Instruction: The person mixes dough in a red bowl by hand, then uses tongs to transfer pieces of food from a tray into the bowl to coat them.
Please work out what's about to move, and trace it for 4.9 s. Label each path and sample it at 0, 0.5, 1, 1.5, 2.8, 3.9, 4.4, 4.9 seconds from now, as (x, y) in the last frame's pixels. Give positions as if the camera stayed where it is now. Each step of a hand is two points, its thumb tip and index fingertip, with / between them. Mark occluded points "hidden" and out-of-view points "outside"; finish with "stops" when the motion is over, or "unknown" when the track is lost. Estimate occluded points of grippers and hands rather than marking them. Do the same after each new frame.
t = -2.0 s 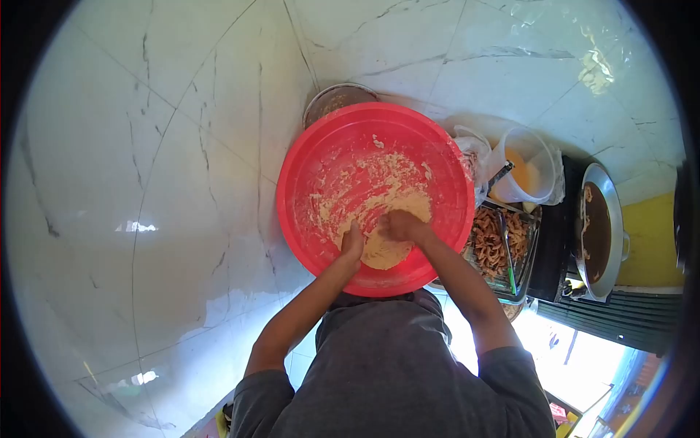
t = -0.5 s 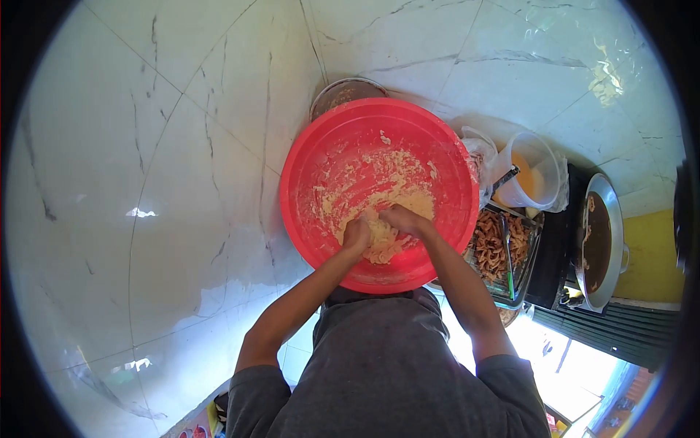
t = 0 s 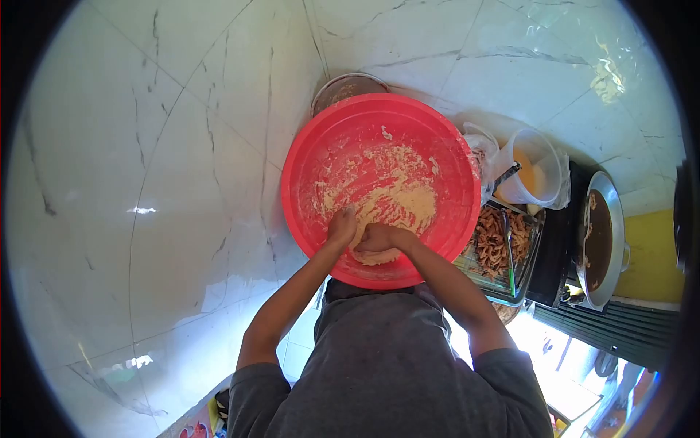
left hand: (350, 205)/(350, 211) (375, 217)/(385, 224) (368, 212)/(380, 221) (356, 203)/(354, 213) (371, 209)/(383, 223) (375, 213)/(391, 221) (357, 205)/(357, 213) (362, 212)/(374, 217)
right hand: (358, 249)/(365, 245) (378, 220)/(388, 228) (384, 223)/(391, 229) (368, 222)/(372, 218) (381, 219)/(385, 226) (378, 225)/(386, 230) (376, 214)/(382, 217) (402, 213)/(411, 212)

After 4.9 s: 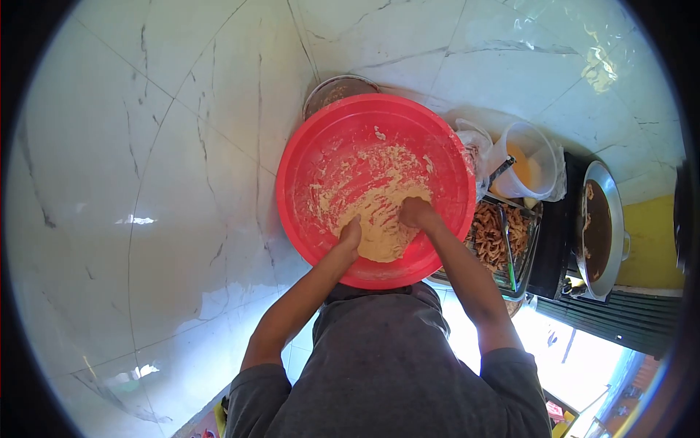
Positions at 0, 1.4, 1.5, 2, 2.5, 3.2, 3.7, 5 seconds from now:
left hand: (358, 213)/(370, 218) (374, 213)/(387, 220) (364, 213)/(376, 222) (361, 215)/(379, 222) (353, 224)/(341, 213) (379, 221)/(388, 225) (360, 216)/(370, 220) (380, 217)/(388, 224)
right hand: (398, 212)/(407, 211) (377, 229)/(381, 227) (377, 226)/(379, 231) (375, 222)/(383, 230) (376, 198)/(381, 195) (382, 222)/(387, 228) (383, 219)/(391, 226) (378, 228)/(385, 227)

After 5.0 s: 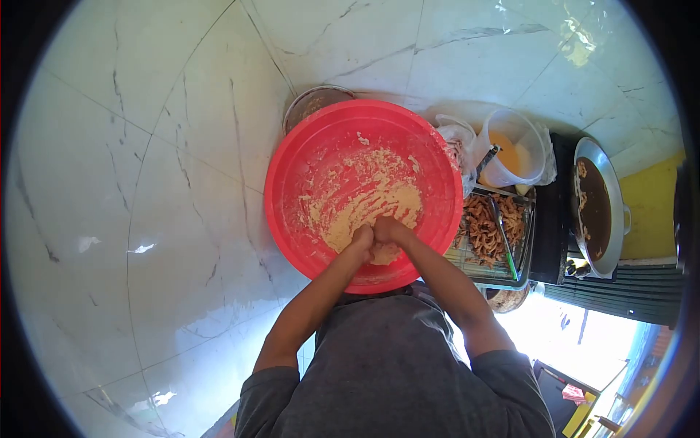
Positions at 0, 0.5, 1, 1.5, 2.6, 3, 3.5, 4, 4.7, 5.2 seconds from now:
left hand: (369, 221)/(379, 227) (351, 220)/(359, 225) (349, 220)/(353, 225) (358, 232)/(359, 230) (343, 216)/(343, 212) (341, 203)/(339, 201) (342, 197)/(332, 199) (348, 186)/(334, 182) (349, 225)/(344, 221) (347, 205)/(348, 206)
right hand: (371, 233)/(378, 231) (379, 222)/(387, 221) (390, 216)/(396, 211) (386, 225)/(389, 224) (383, 211)/(388, 210) (378, 202)/(380, 205) (377, 182)/(376, 189) (366, 181)/(365, 185) (385, 216)/(389, 210) (372, 209)/(377, 206)

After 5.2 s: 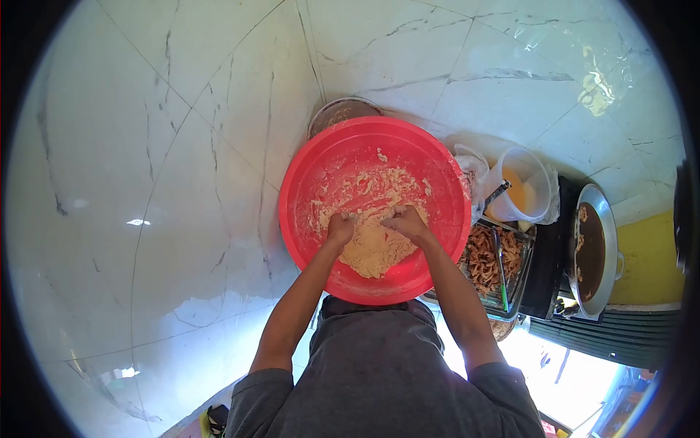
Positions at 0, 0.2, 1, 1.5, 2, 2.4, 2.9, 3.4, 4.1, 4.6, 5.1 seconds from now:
left hand: (358, 217)/(358, 218) (359, 215)/(360, 217) (366, 198)/(361, 202) (374, 272)/(370, 254) (371, 245)/(366, 236) (368, 246)/(365, 235) (363, 236)/(357, 225) (358, 228)/(348, 223) (349, 209)/(335, 208) (357, 205)/(344, 205) (370, 280)/(367, 263)
right hand: (383, 224)/(388, 222) (384, 216)/(387, 212) (384, 197)/(381, 196) (397, 271)/(395, 262) (392, 241)/(396, 236) (389, 237)/(394, 235) (395, 229)/(396, 223) (384, 238)/(379, 235) (382, 200)/(381, 204) (373, 198)/(373, 201) (386, 278)/(380, 263)

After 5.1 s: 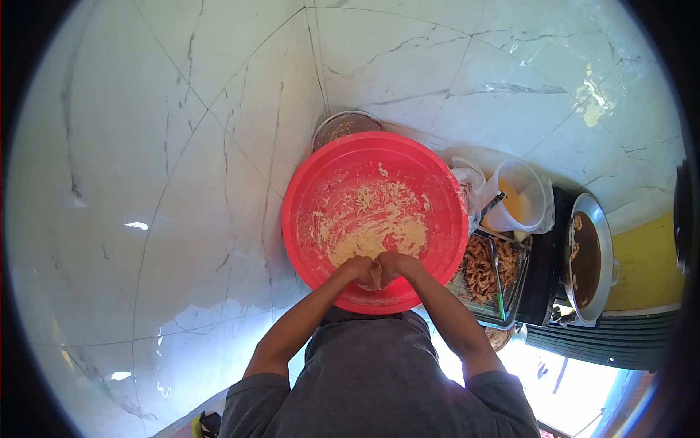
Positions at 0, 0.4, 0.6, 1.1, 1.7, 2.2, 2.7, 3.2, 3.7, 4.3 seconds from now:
left hand: (370, 289)/(366, 273) (370, 252)/(363, 249) (372, 250)/(364, 246) (371, 241)/(366, 232) (358, 228)/(342, 226) (363, 219)/(347, 216) (372, 278)/(373, 264) (362, 248)/(358, 238) (365, 232)/(358, 224) (354, 223)/(339, 214)
right hand: (385, 287)/(379, 272) (394, 254)/(395, 246) (391, 250)/(394, 246) (392, 231)/(396, 237) (397, 217)/(391, 225) (383, 217)/(381, 218) (386, 272)/(386, 264) (390, 245)/(392, 241) (391, 229)/(391, 231) (390, 222)/(389, 223)

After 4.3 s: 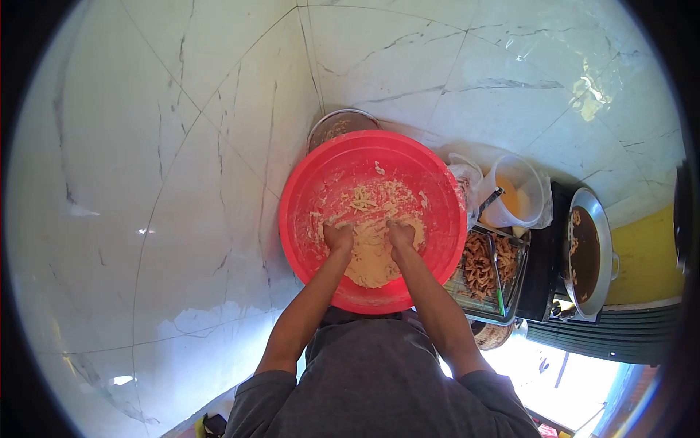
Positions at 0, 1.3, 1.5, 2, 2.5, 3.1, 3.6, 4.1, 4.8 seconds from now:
left hand: (351, 222)/(336, 214) (354, 268)/(354, 264) (352, 262)/(350, 258) (353, 267)/(354, 255) (366, 228)/(359, 221) (361, 220)/(356, 223) (365, 203)/(362, 204) (370, 290)/(368, 273) (365, 259)/(364, 250)
right hand: (388, 220)/(387, 221) (384, 264)/(386, 255) (388, 246)/(392, 242) (388, 249)/(388, 246) (387, 224)/(389, 224) (386, 213)/(385, 218) (375, 203)/(373, 206) (389, 286)/(391, 278) (391, 249)/(399, 248)

